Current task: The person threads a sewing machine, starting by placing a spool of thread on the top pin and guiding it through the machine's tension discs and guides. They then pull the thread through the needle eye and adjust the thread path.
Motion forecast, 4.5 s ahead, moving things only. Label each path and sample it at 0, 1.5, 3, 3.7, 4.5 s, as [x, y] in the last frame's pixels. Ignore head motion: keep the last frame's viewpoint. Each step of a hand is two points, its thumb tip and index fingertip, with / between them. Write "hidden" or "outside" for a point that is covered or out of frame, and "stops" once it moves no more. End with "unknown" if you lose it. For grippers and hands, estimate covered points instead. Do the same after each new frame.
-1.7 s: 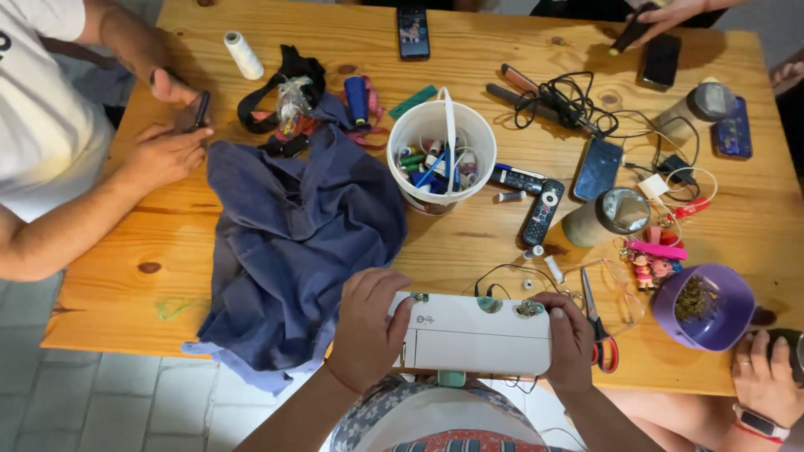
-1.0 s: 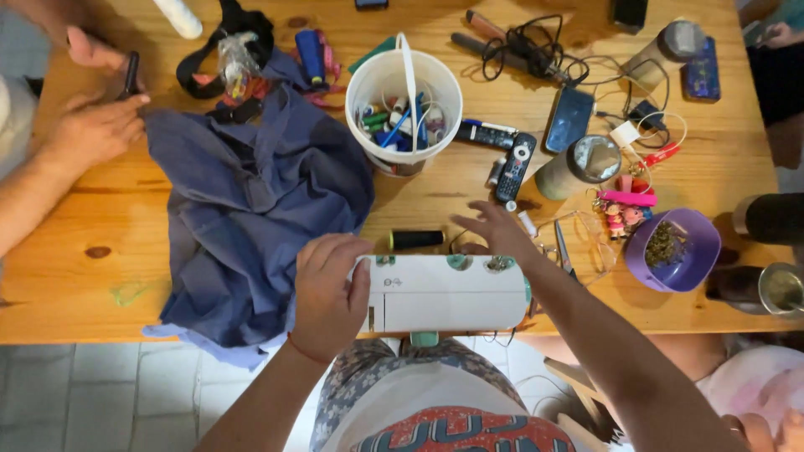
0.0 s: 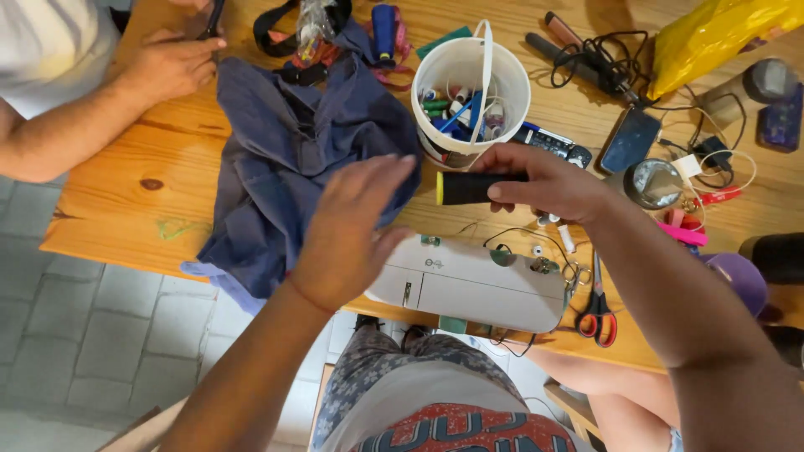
left hand: [412, 227]/[413, 160] [465, 206]/[467, 194] [528, 149]/[526, 151] [440, 229]/[423, 248] [419, 241]/[415, 242]
right hand: [490, 191]/[472, 174] outside [533, 155]/[515, 101] [459, 238]/[451, 234] [467, 245]/[464, 243]

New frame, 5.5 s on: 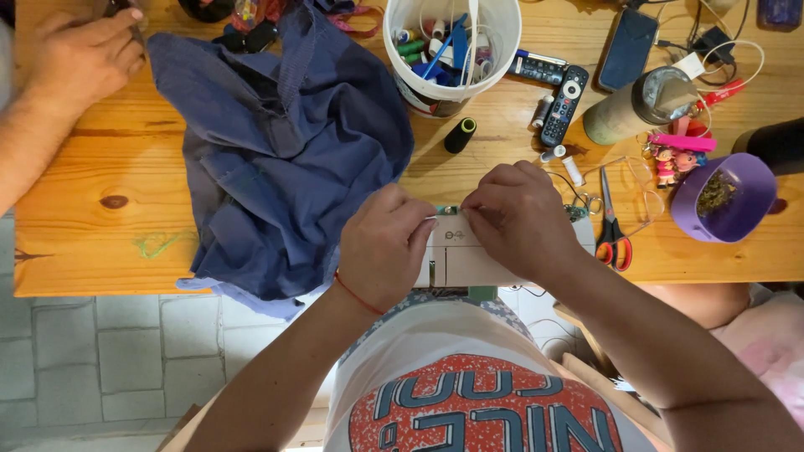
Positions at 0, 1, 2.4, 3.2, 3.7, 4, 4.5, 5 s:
thin black thread strand: [448, 212] [474, 218] [450, 215] [454, 213] [454, 213] [448, 219] stops
left hand: [434, 215]/[433, 216] [471, 226]/[468, 213] [432, 226]/[429, 221] [458, 249]/[451, 223] [455, 254]/[446, 225] [448, 257]/[433, 230] [458, 265]/[441, 226] [443, 234]/[436, 219]
right hand: [471, 209]/[468, 207] [484, 218]/[479, 218] [473, 205]/[470, 204] [461, 211]/[459, 203] [461, 215]/[452, 205] [465, 216]/[452, 207] [467, 215]/[455, 206] [465, 230]/[453, 205]

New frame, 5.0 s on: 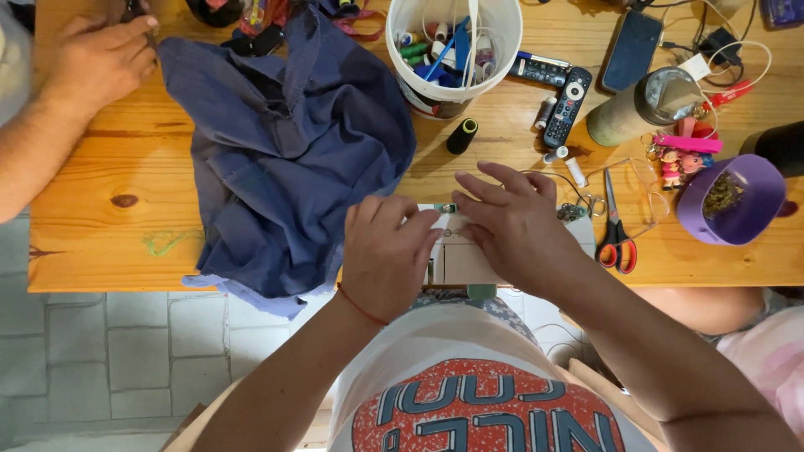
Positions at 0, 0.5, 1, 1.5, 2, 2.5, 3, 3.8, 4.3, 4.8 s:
thin black thread strand: [447, 220] [453, 215] [454, 218] [448, 221] [446, 215] [437, 198] [435, 203] [441, 232] [491, 254] [479, 238]
left hand: [442, 231]/[436, 216] [460, 268]/[447, 217] [461, 270]/[453, 217] [456, 275]/[438, 233] [442, 225]/[431, 210] [421, 186]/[421, 196] [419, 199]/[412, 198] [412, 262]/[417, 271] [491, 318]/[507, 311] [532, 336]/[522, 327]
right hand: [465, 228]/[453, 203] [457, 243]/[455, 193] [460, 250]/[460, 193] [474, 240]/[458, 204] [480, 232]/[458, 208] [466, 221]/[448, 191] [463, 216]/[452, 206] [464, 219]/[457, 214] [486, 209]/[476, 201] [511, 268]/[508, 274]

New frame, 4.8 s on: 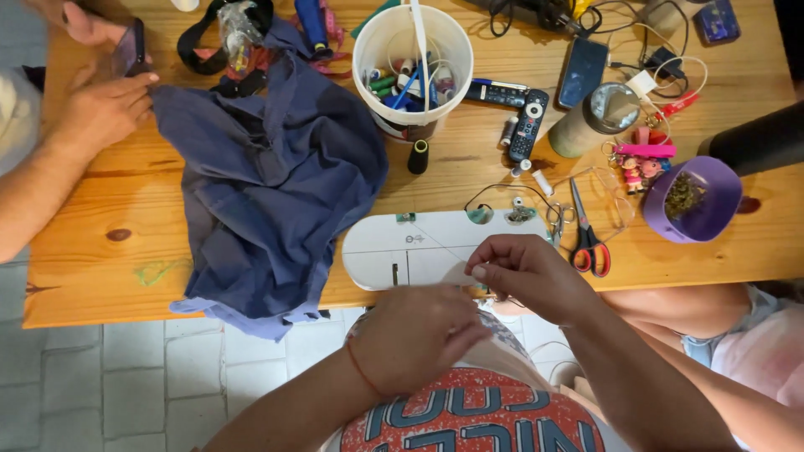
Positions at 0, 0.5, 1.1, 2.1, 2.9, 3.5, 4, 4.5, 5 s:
thin black thread strand: [441, 244] [504, 242] [528, 232] [516, 222] [499, 204] [505, 221] [504, 205] [506, 226] [501, 209]
left hand: [487, 329]/[480, 322] [475, 239]/[475, 235] [513, 228]/[515, 229] [488, 189]/[489, 208] [483, 219]/[478, 231] [485, 220]/[482, 229] [483, 222]/[483, 231] [491, 239]/[490, 233] [488, 248]/[489, 232]
right hand: [473, 270]/[471, 276] [531, 255]/[528, 258] [547, 227]/[545, 226] [536, 235]/[532, 228] [515, 190]/[513, 185] [520, 231]/[518, 228] [522, 193]/[518, 192] [526, 235]/[519, 229] [510, 193]/[506, 194]

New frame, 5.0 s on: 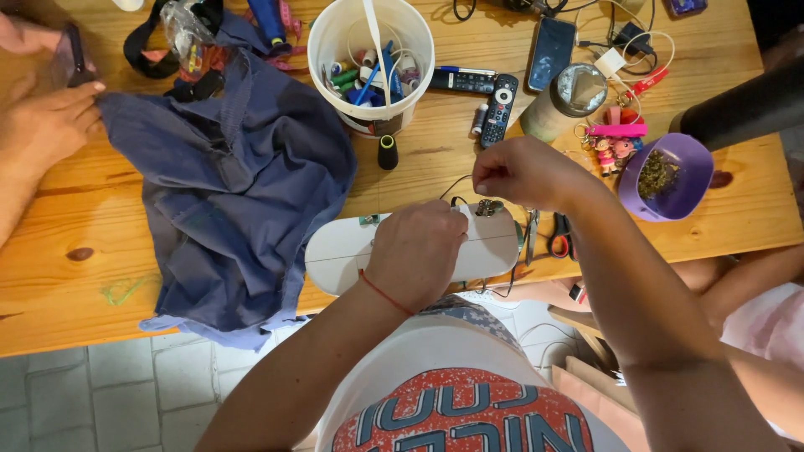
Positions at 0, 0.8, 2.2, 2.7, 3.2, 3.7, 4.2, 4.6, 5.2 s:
thin black thread strand: [474, 205] [472, 215] [489, 211] [470, 221] [484, 207] [476, 227] [497, 202] [489, 238] [471, 202]
left hand: [463, 246]/[463, 230] [463, 257]/[462, 234] [464, 253]/[466, 242] [457, 261]/[461, 241] [455, 257]/[459, 248] [455, 261]/[461, 248] [449, 261]/[455, 249] stops
right hand: [482, 188]/[479, 188] [470, 201]/[469, 198] [507, 198]/[505, 198] [477, 216]/[471, 213] [499, 192]/[496, 188] [500, 234]/[493, 234] [532, 183]/[525, 180] [523, 245]/[508, 241] [466, 189]/[467, 188]

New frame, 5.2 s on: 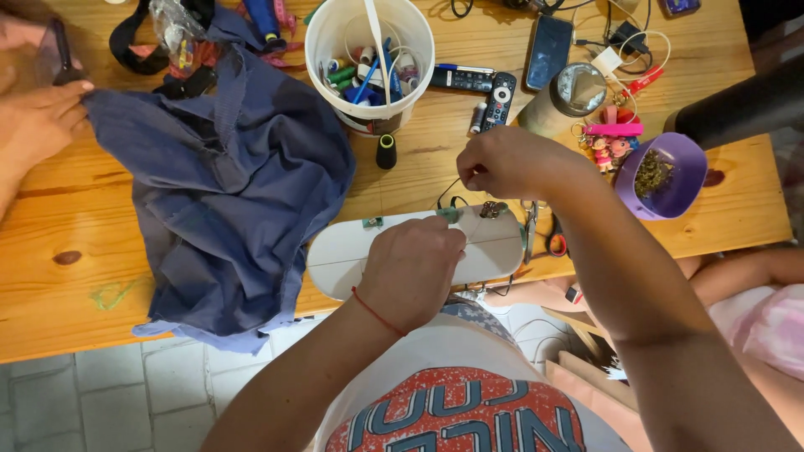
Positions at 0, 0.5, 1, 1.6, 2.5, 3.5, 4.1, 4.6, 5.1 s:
thin black thread strand: [475, 201] [496, 212] [488, 224] [479, 201] [473, 232] [485, 223] [477, 201] [501, 213] [465, 229]
right hand: [469, 188]/[470, 187] [521, 213]/[506, 206] [517, 230]/[504, 225] [482, 190]/[480, 189] [498, 235]/[489, 231] [512, 234]/[513, 234] [476, 191]/[475, 191] [525, 216]/[516, 210] [487, 228]/[485, 228]

